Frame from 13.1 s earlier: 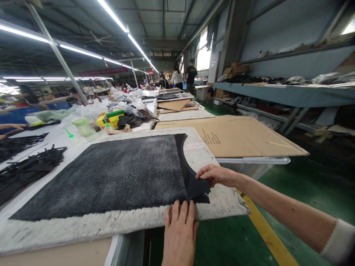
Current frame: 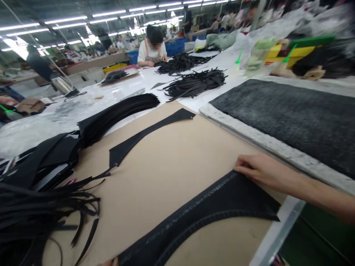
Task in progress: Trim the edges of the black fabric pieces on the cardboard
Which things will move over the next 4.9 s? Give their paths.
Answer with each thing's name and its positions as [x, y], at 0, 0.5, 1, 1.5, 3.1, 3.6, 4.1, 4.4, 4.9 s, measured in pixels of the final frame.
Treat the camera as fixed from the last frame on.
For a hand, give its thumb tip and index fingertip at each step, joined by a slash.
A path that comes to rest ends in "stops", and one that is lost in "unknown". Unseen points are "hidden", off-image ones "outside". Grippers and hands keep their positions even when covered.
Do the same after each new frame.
curved black fabric piece: [201, 208] [213, 202] [192, 218] [176, 233] [179, 231] [175, 233] [160, 251] [180, 230] [178, 231]
thin black strip: [186, 205] [184, 207] [182, 210] [170, 220] [177, 216] [173, 218] [151, 241] [172, 223] [169, 224]
right hand: [236, 167]/[241, 173] [240, 167]/[248, 168] [231, 185]/[213, 187] [200, 227]/[179, 225] [208, 213]/[185, 217] [221, 200]/[200, 199] [161, 243]/[152, 242] outside/[119, 265] [120, 262]/outside

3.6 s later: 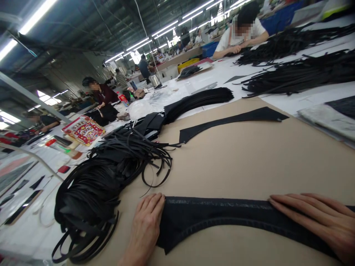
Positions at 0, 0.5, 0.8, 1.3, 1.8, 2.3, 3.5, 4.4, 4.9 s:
curved black fabric piece: [233, 211] [219, 212] [242, 211] [239, 210] [236, 210] [238, 210] [248, 205] [248, 204] [270, 203]
thin black strip: [233, 199] [212, 201] [233, 202] [231, 201] [231, 201] [232, 201] hidden hidden hidden
left hand: [155, 208]/[165, 198] [166, 199]/[170, 196] [164, 200]/[168, 201] [163, 199]/[167, 204] [163, 209]/[169, 204] [149, 210]/[161, 203] [164, 215]/[181, 204] [173, 214]/[186, 202] [189, 216]/[206, 202]
right hand: [304, 225]/[270, 203] [223, 207]/[215, 202] [186, 202]/[186, 201] [186, 200]/[184, 204] [187, 206]/[185, 210] [186, 208]/[187, 212] [206, 211]/[208, 212] [208, 212]/[212, 214] [224, 207]/[231, 212]

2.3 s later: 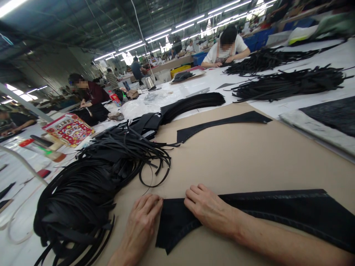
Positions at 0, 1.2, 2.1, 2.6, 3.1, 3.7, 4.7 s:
curved black fabric piece: [240, 202] [248, 196] [247, 196] [265, 194] [230, 204] [238, 208] [261, 207]
left hand: [153, 209]/[165, 201] [167, 213]/[184, 201] [178, 211]/[190, 198] [194, 212]/[210, 196] [195, 214]/[217, 199] [217, 211]/[233, 196] [238, 208]/[254, 194]
right hand: [190, 204]/[191, 209] [210, 205]/[212, 206] [211, 206]/[215, 208] [227, 200]/[233, 204] [244, 202]/[250, 205] [244, 204]/[251, 206] [266, 202]/[270, 202]

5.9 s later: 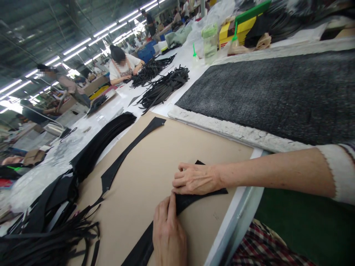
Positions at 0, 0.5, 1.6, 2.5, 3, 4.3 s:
curved black fabric piece: [179, 204] [182, 200] [188, 195] [194, 192] [198, 190] [169, 209]
left hand: [165, 217]/[171, 196] [170, 211]/[175, 190] [174, 199]/[183, 183] [178, 191]/[188, 174] [183, 185]/[190, 169] [187, 190]/[189, 171]
right hand: [180, 195]/[180, 193] [185, 182]/[186, 181] [194, 168]/[196, 168] [198, 165]/[198, 166] [201, 160]/[199, 163] [204, 166]/[196, 168]

